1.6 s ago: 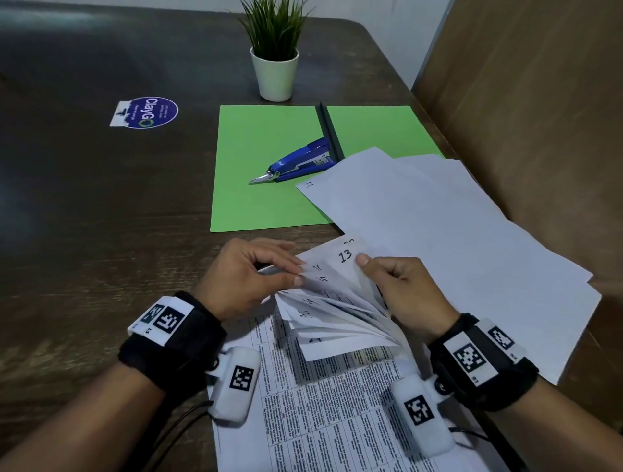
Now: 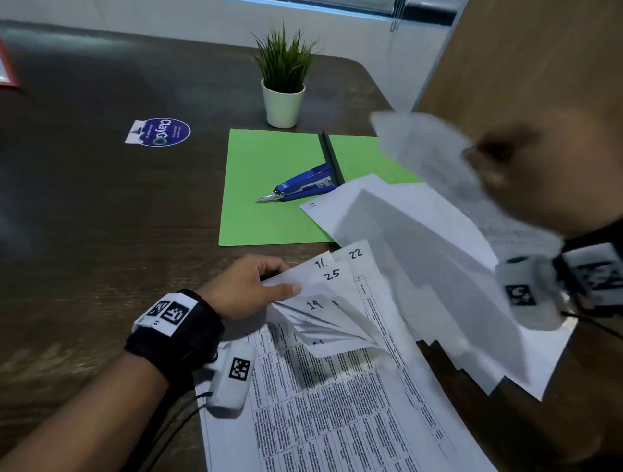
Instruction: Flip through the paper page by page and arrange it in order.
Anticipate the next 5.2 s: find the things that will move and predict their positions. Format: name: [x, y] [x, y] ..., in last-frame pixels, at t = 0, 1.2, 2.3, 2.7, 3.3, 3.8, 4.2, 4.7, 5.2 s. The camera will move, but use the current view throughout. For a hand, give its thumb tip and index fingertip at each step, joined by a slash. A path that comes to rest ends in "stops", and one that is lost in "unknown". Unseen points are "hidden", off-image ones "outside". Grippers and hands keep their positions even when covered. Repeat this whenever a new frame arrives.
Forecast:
printed sheet numbered 13: [467, 195] [454, 268] [446, 274] [446, 274] [446, 274] [446, 274] [446, 274] hidden hidden
printed sheet numbered 14: [326, 309] [333, 298] [322, 289] [337, 303] [358, 323] [455, 268] [488, 216] [445, 274] [443, 278]
left hand: [299, 288]/[297, 288] [297, 284]/[299, 288] [309, 301]/[312, 291] [306, 307]/[309, 291] [302, 310]/[302, 296] [305, 302]/[304, 294] [304, 299]/[306, 294] stops
right hand: [466, 136]/[478, 160] [400, 302]/[405, 278] [332, 291]/[349, 305] [330, 314]/[338, 323] [380, 320]/[399, 328] [490, 210]/[496, 214] [508, 132]/[503, 142] [378, 261]/[394, 270] [333, 335]/[328, 321]

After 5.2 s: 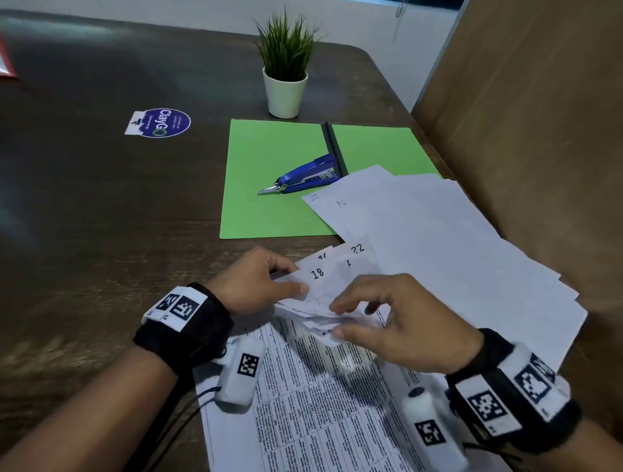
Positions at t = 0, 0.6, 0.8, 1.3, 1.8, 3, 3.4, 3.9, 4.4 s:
left hand: [307, 289]/[308, 287] [308, 288]/[308, 287] [309, 286]/[308, 286] [312, 264]/[311, 294] [312, 277]/[309, 289] [307, 270]/[309, 286] [313, 261]/[301, 292] [309, 293]/[315, 262] [315, 299]/[313, 271]
right hand: [335, 329]/[331, 315] [329, 327]/[324, 312] [335, 308]/[329, 316] [348, 281]/[347, 297] [325, 323]/[325, 290] [341, 317]/[336, 281] [338, 290]/[347, 310] [332, 300]/[335, 300] [331, 301]/[325, 301]

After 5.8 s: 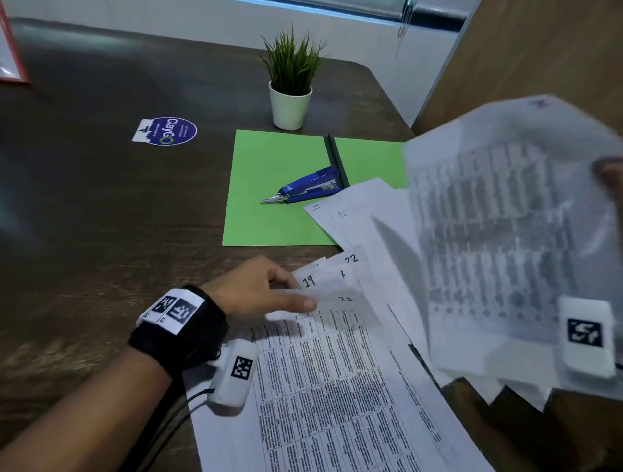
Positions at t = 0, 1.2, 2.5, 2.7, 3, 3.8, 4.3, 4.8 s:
printed sheet numbered 15: [511, 243] [430, 288] stops
left hand: [319, 297]/[300, 309] [310, 268]/[268, 293] [307, 268]/[305, 296] [306, 296]/[310, 281] [306, 303]/[310, 281] [305, 274]/[317, 277] [306, 288]/[307, 289] [308, 281]/[300, 300]
right hand: [566, 169]/[564, 182] [349, 303]/[360, 307] [323, 318]/[327, 295] [321, 312]/[320, 319] [324, 315]/[338, 282] [335, 308]/[336, 301] [337, 311]/[334, 315] [339, 297]/[335, 283]

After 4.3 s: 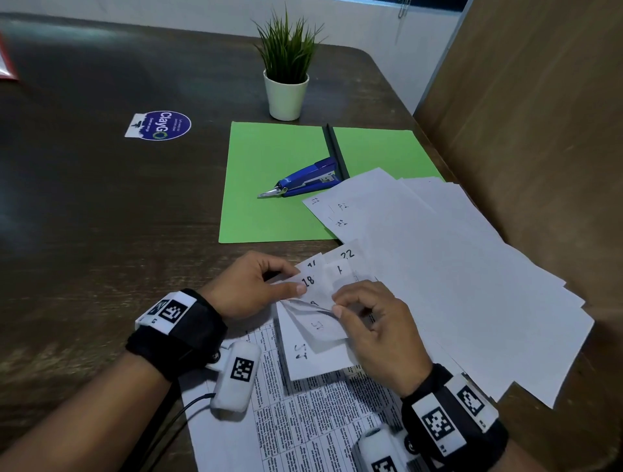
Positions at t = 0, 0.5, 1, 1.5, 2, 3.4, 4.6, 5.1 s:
printed sheet numbered 16: hidden [312, 266] [312, 266] [313, 268] [313, 269] [316, 279] [357, 280] [438, 282]
printed sheet numbered 17: hidden hidden [330, 287] [331, 287] [327, 295] [324, 301] [335, 304] [331, 303]
left hand: [306, 285]/[306, 286] [307, 278]/[299, 297] [307, 308]/[311, 277] [305, 282]/[302, 283] [302, 302]/[301, 292] [306, 310]/[311, 301] stops
right hand: [338, 308]/[334, 312] [339, 294]/[335, 279] [332, 313]/[336, 299] [327, 323]/[324, 315] [339, 297]/[348, 287] [332, 297]/[341, 309] [380, 267]/[382, 278] [485, 224]/[495, 231]

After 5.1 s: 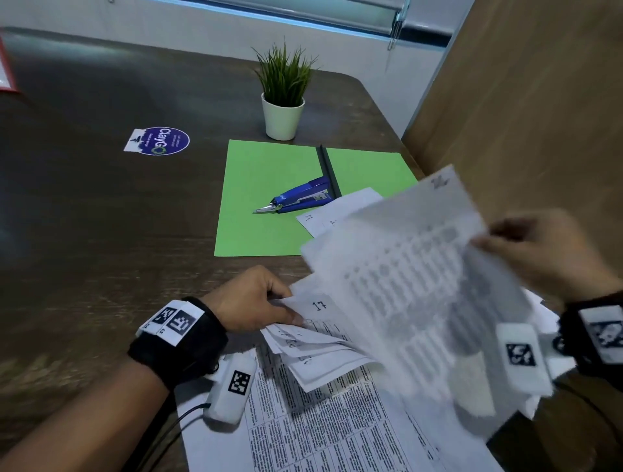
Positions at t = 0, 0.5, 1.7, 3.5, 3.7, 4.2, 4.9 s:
printed sheet numbered 16: [423, 297] [494, 199] [431, 289] [431, 289] hidden hidden hidden
printed sheet numbered 17: [323, 316] [332, 317] [342, 312] [489, 190] [426, 293] [434, 287] [433, 289]
left hand: [303, 322]/[305, 314] [303, 320]/[304, 312] [305, 304]/[296, 313] [304, 315]/[295, 313] [304, 315]/[295, 315] [304, 316]/[297, 309] [305, 284]/[283, 316]
right hand: [466, 243]/[475, 250] [480, 135]/[481, 154] [355, 293]/[359, 290] [534, 120]/[526, 133] [399, 244]/[409, 253] [356, 267]/[373, 283] [339, 317]/[346, 338]

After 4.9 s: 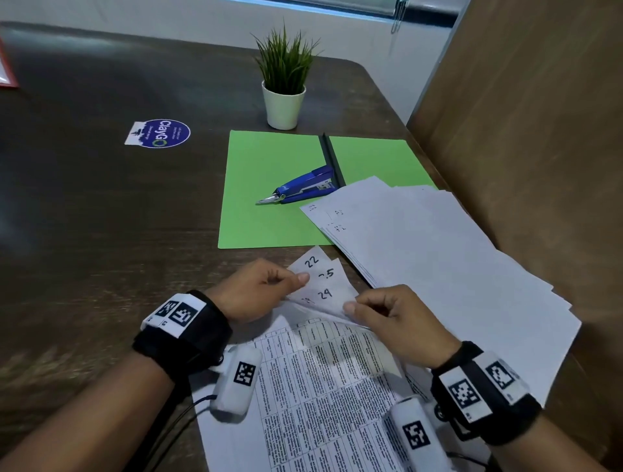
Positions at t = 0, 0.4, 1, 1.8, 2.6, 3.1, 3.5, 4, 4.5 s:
left hand: [310, 275]/[288, 308] [310, 285]/[291, 309] [306, 270]/[276, 302] [310, 290]/[311, 297] [312, 274]/[312, 299] [304, 316]/[308, 298] [305, 316]/[310, 298] [308, 322]/[314, 298] [312, 278]/[311, 285]
right hand: [345, 307]/[352, 328] [353, 306]/[365, 302] [373, 298]/[369, 281] [359, 314]/[362, 324] [330, 321]/[337, 326] [340, 317]/[349, 298] [342, 316]/[356, 318] [344, 311]/[345, 315] [342, 322]/[342, 345]

